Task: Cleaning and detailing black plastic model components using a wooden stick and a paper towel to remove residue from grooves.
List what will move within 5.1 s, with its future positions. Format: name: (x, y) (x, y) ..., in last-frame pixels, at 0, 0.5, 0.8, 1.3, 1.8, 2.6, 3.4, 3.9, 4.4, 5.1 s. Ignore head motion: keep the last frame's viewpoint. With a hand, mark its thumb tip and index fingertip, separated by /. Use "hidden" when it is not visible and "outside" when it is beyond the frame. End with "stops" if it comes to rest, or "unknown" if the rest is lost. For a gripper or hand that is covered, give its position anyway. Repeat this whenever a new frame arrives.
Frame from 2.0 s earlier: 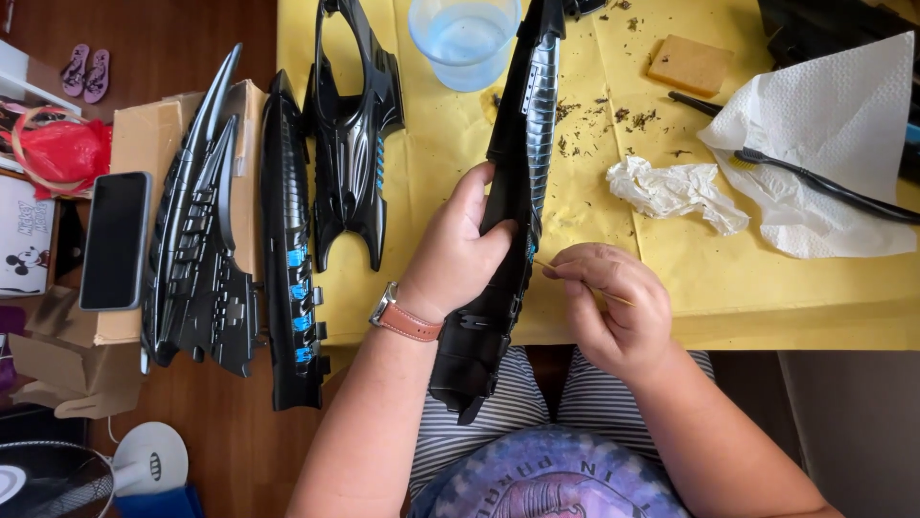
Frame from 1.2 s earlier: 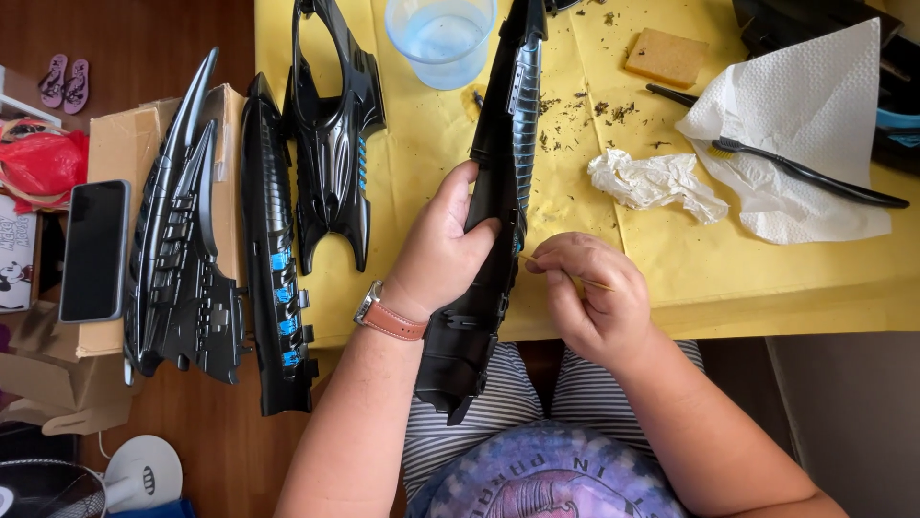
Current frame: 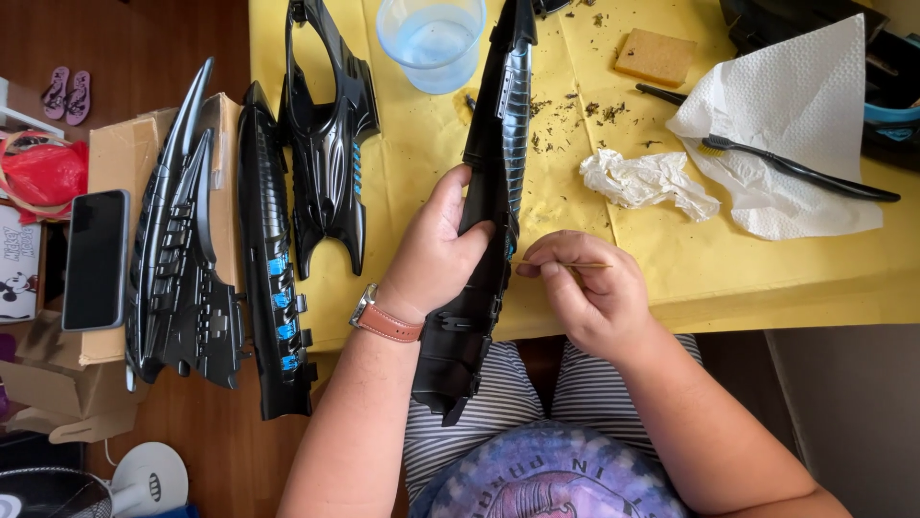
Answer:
long black plastic model hull with blue accents: (494, 201) (494, 202) (495, 201) (496, 201) (496, 201) (497, 202) (496, 202) (495, 202) (495, 201) (473, 206)
thin wooden stick: (562, 263) (560, 243) (562, 242) (563, 243) (566, 244) (562, 246) (556, 239) (560, 237) (560, 237) (619, 228)
left hand: (488, 221)/(492, 165) (490, 220)/(492, 165) (487, 220)/(493, 165) (488, 222)/(494, 167) (490, 223)/(494, 166) (490, 224)/(497, 167) (492, 224)/(497, 167) (491, 223)/(493, 168) (491, 223)/(494, 168) (468, 227)/(471, 167)
right hand: (547, 260)/(534, 263) (548, 246)/(535, 251) (550, 245)/(535, 246) (550, 246)/(535, 247) (555, 247)/(543, 249) (548, 249)/(534, 256) (548, 243)/(534, 249) (552, 238)/(538, 242) (554, 239)/(540, 240) (625, 224)/(604, 226)

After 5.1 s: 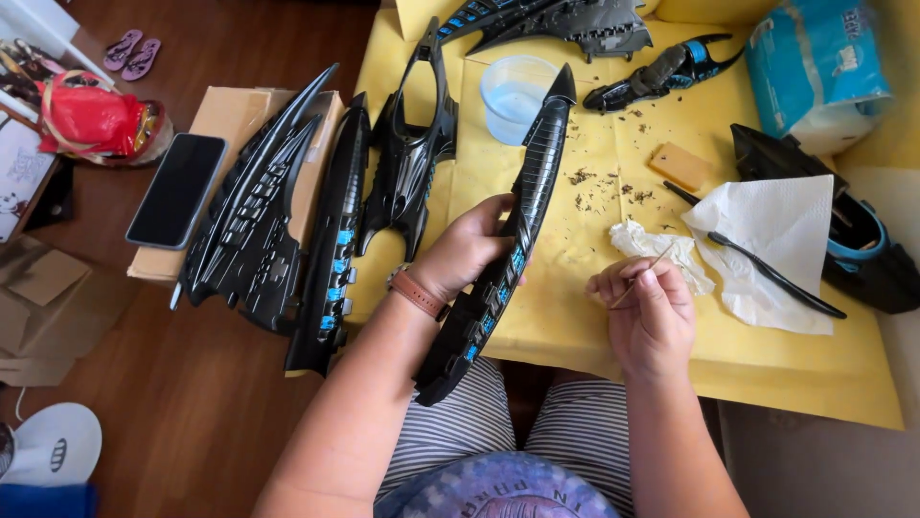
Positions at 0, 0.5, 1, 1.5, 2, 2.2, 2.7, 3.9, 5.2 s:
long black plastic model hull with blue accents: (523, 233) (520, 238) (529, 246) (537, 250) (539, 250) (539, 251) (539, 251) (565, 248) (546, 265)
thin wooden stick: (640, 278) (636, 275) (592, 240) (584, 235) (579, 238) (579, 237) (580, 237) (624, 220) (581, 304)
left hand: (517, 248)/(529, 204) (517, 247)/(531, 206) (532, 244)/(539, 208) (543, 245)/(548, 211) (542, 247)/(549, 212) (543, 246)/(550, 212) (543, 245)/(551, 210) (560, 238)/(562, 218) (497, 300)/(507, 287)
right hand: (645, 276)/(627, 274) (633, 281)/(621, 280) (591, 234)/(575, 244) (579, 232)/(567, 245) (576, 230)/(560, 242) (577, 230)/(562, 241) (576, 231)/(563, 242) (628, 221)/(618, 212) (570, 293)/(568, 293)

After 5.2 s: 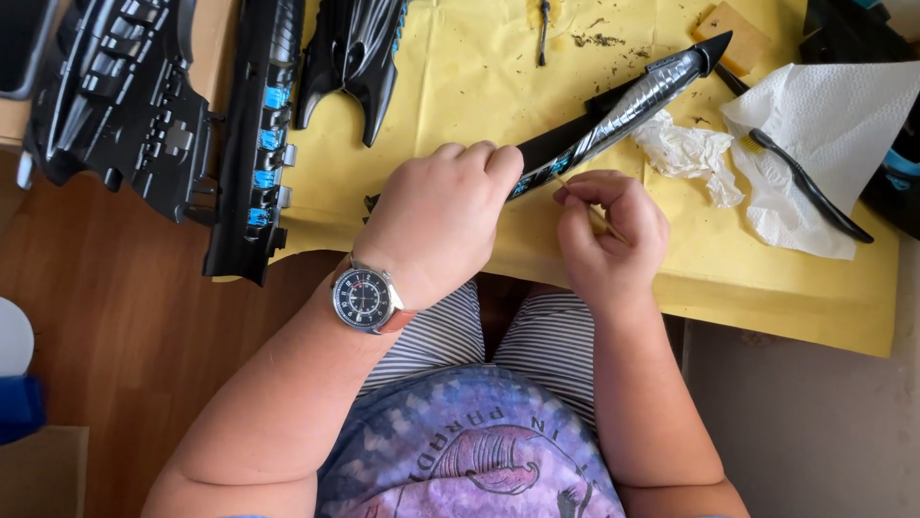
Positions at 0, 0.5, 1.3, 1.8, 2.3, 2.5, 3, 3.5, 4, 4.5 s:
right hand: (576, 195)/(575, 195) (575, 200)/(571, 201) (577, 200)/(566, 201) (573, 202)/(561, 205) (579, 201)/(565, 204) (577, 203)/(563, 205) (571, 205)/(561, 210) (573, 204)/(561, 208) (571, 204)/(562, 211) (587, 190)/(588, 191)

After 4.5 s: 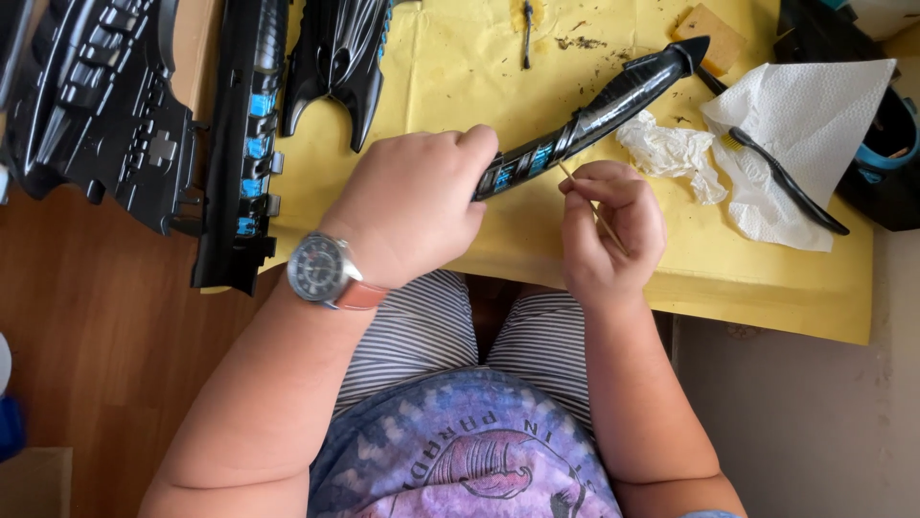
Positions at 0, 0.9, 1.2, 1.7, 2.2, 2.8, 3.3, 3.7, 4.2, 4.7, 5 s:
thin wooden stick: (591, 206) (562, 205) (561, 213) (563, 206) (563, 208) (567, 216) (566, 221) (567, 216) stops
left hand: (473, 206)/(472, 175) (475, 202)/(519, 155) (475, 202)/(522, 145) (475, 203)/(522, 152) (476, 205)/(516, 157) (476, 204)/(517, 154) (476, 204)/(521, 151) (477, 206)/(521, 153) stops
right hand: (574, 190)/(575, 191) (558, 192)/(556, 198) (560, 197)/(557, 206) (560, 194)/(559, 200) (560, 192)/(558, 198) (563, 202)/(561, 209) stops

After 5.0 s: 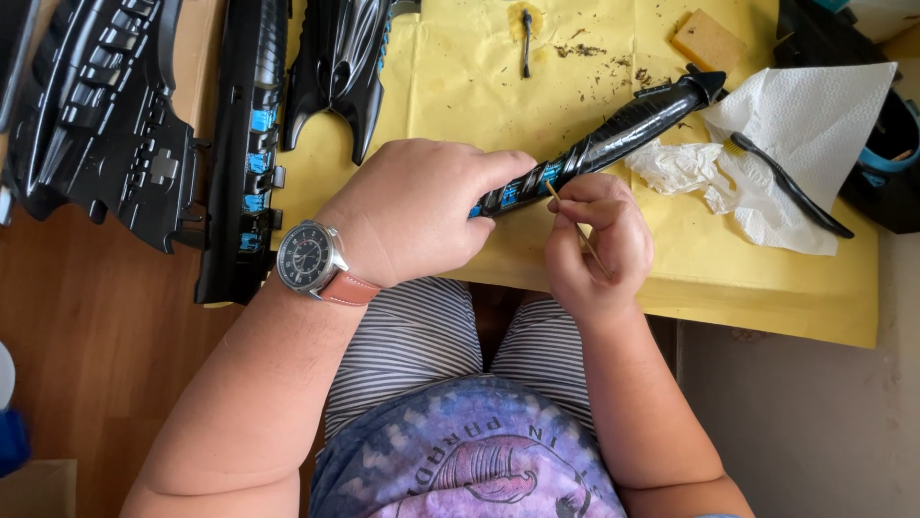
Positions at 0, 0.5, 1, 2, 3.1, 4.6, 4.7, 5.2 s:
thin wooden stick: (576, 227) (587, 219) (611, 227) (565, 232) (566, 235) (568, 235) (564, 239) (561, 239)
right hand: (573, 210)/(571, 220) (590, 206)/(582, 212) (603, 215)/(597, 210) (568, 217)/(554, 218) (565, 219)/(553, 217) (565, 216)/(557, 219) (560, 219)/(554, 223) (559, 221)/(552, 225)

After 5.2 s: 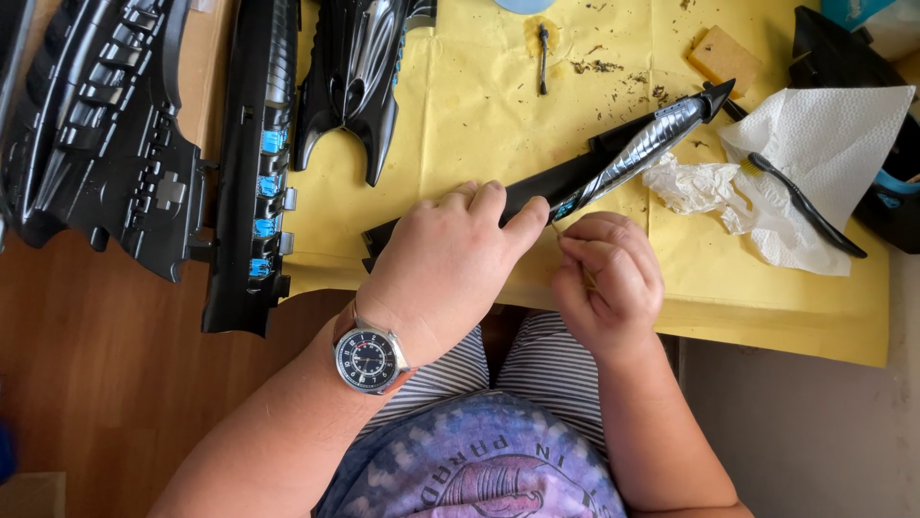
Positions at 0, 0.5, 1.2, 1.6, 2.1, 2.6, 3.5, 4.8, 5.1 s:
thin wooden stick: (581, 265) (589, 257) (586, 261) (584, 263) (592, 255) stops
right hand: (578, 246)/(572, 251) (588, 239)/(578, 242) (583, 241)/(575, 243) (582, 240)/(574, 246) (594, 238)/(584, 241) (600, 233)/(587, 236) (596, 236)/(583, 239) stops

